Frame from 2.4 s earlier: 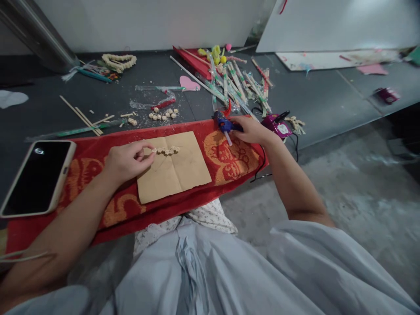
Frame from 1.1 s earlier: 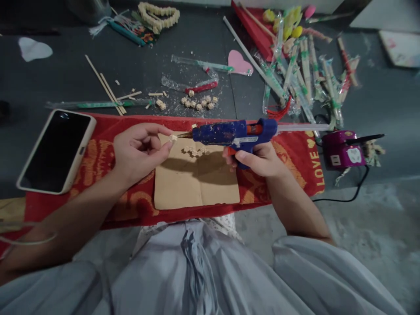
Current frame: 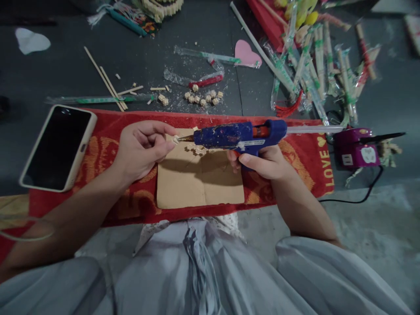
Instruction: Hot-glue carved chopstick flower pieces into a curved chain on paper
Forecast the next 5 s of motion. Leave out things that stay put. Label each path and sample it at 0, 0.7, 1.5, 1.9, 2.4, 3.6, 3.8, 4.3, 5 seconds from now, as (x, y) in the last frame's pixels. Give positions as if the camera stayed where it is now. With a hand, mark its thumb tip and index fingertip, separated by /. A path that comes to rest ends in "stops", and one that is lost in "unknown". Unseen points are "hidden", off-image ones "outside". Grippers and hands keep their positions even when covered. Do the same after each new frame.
blue hot glue gun: (247, 138) (248, 139) (249, 139) (250, 140) (250, 140) (250, 140) (252, 140) (253, 135) (274, 132)
left hand: (181, 145)/(176, 137) (184, 147)/(177, 138) (182, 146)/(176, 140) (182, 146)/(176, 141) (186, 150)/(179, 141) (189, 151)/(180, 143) (186, 150)/(178, 141) (178, 140)/(173, 136) (180, 148)/(178, 143)
right hand: (234, 160)/(232, 165) (235, 160)/(233, 165) (235, 162)/(237, 166) (238, 161)/(237, 165) (237, 162)/(235, 164) (237, 163)/(231, 162) (238, 163)/(231, 162) (240, 157)/(234, 158) (283, 147)/(284, 125)

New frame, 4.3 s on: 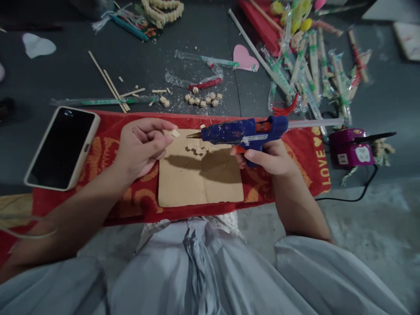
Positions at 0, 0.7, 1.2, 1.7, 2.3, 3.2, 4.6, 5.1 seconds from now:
blue hot glue gun: (251, 135) (272, 133) (277, 134) stops
small carved wooden flower piece: (175, 134) (181, 143) (184, 147) (185, 150) (185, 150) (185, 151) (186, 151) (187, 154)
chain of glued wooden flowers: (198, 151) (198, 151) (198, 149) (197, 148) (197, 147) (197, 147) (195, 144) (193, 143)
left hand: (180, 140)/(174, 136) (181, 148)/(178, 143) (180, 152)/(183, 148) (182, 151)/(183, 149) (181, 151)/(183, 150) (180, 152)/(184, 151) (182, 151)/(183, 152) (181, 155)/(175, 162)
right hand: (239, 155)/(233, 157) (281, 147)/(281, 126) (199, 152)/(197, 144) (199, 152)/(195, 149) (199, 150)/(195, 151) (200, 150)/(194, 152) (201, 145)/(192, 146) (198, 149)/(194, 151)

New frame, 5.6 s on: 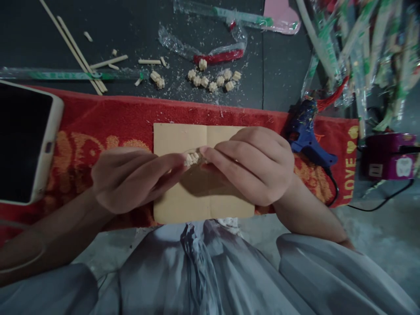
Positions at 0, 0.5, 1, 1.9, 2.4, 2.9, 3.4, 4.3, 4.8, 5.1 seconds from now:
small carved wooden flower piece: (188, 160) (180, 151) (182, 151) (185, 149) (186, 151) (184, 155) (186, 155) (184, 154) (185, 151) (187, 151)
left hand: (181, 162)/(177, 157) (180, 153)/(185, 148) (179, 149)/(184, 149) (183, 152)/(184, 149) (181, 154)/(183, 149) (178, 154)/(175, 155) (180, 156)/(181, 156) (176, 151)/(178, 148) (182, 152)/(177, 150) (182, 151)/(182, 148)
right hand: (205, 163)/(196, 164) (198, 160)/(197, 146) (201, 158)/(196, 150) (205, 152)/(197, 148) (217, 155)/(218, 148) (223, 149)/(225, 156) (224, 148)/(227, 155) (222, 150)/(225, 153) (220, 152)/(221, 152) (219, 158)/(221, 151)

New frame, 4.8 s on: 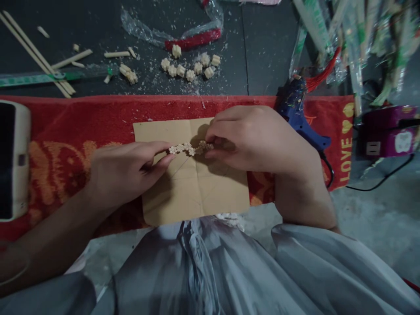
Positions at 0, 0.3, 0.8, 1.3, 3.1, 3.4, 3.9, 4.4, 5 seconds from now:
left hand: (167, 151)/(165, 149) (166, 150)/(169, 146) (167, 156)/(170, 147) (167, 153)/(173, 154) (168, 157)/(173, 152) (167, 154)/(170, 150) (176, 167)/(179, 142) (165, 150)/(167, 134) (170, 144)/(168, 146)
right hand: (207, 147)/(209, 147) (207, 153)/(209, 146) (207, 129)/(216, 142) (200, 143)/(220, 159) (209, 149)/(221, 148) (209, 150)/(213, 145) (214, 144)/(215, 135) (206, 144)/(211, 135) (209, 147)/(211, 142)

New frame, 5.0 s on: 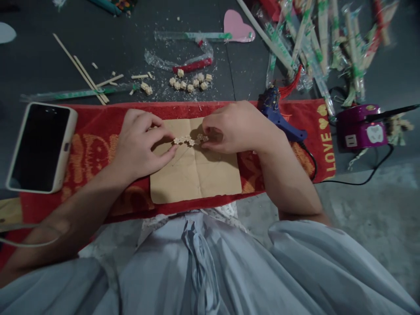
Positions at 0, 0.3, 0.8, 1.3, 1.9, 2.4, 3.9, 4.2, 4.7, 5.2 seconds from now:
left hand: (175, 137)/(173, 142) (178, 139)/(173, 143) (171, 143)/(173, 141) (171, 146)/(178, 141) (169, 148)/(178, 140) (170, 147)/(175, 141) (154, 126)/(167, 134) (158, 131)/(171, 136) (158, 130)/(171, 136) (171, 134)/(168, 133)
right hand: (206, 141)/(209, 138) (209, 143)/(211, 141) (208, 144)/(214, 144) (206, 142)/(215, 146) (207, 142)/(211, 147) (205, 140)/(213, 143) (223, 126)/(229, 138) (220, 144)/(216, 141) (211, 142)/(203, 132) (207, 141)/(204, 132)

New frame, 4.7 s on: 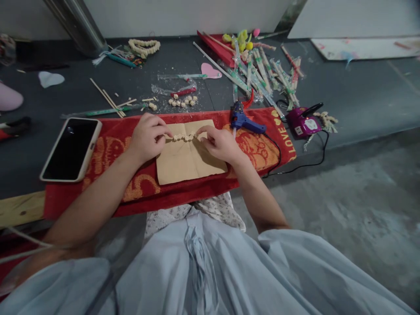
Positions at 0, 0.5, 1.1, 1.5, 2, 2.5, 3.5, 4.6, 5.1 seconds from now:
small carved wooden flower piece: (175, 137) (175, 138) (176, 142) (176, 146) (176, 145) (175, 146) (174, 140) stops
left hand: (161, 134)/(172, 139) (172, 136)/(169, 137) (176, 139)/(173, 141) (174, 142)/(173, 142) (175, 141)/(173, 140) (175, 141)/(172, 141) (167, 136)/(171, 138) (149, 109)/(151, 108) (149, 107)/(148, 112)
right hand: (202, 140)/(195, 135) (199, 141)/(196, 135) (199, 142)/(197, 138) (201, 137)/(196, 140) (200, 133)/(197, 140) (200, 136)/(196, 140) (205, 141)/(203, 144) (192, 109)/(195, 119) (190, 110)/(193, 118)

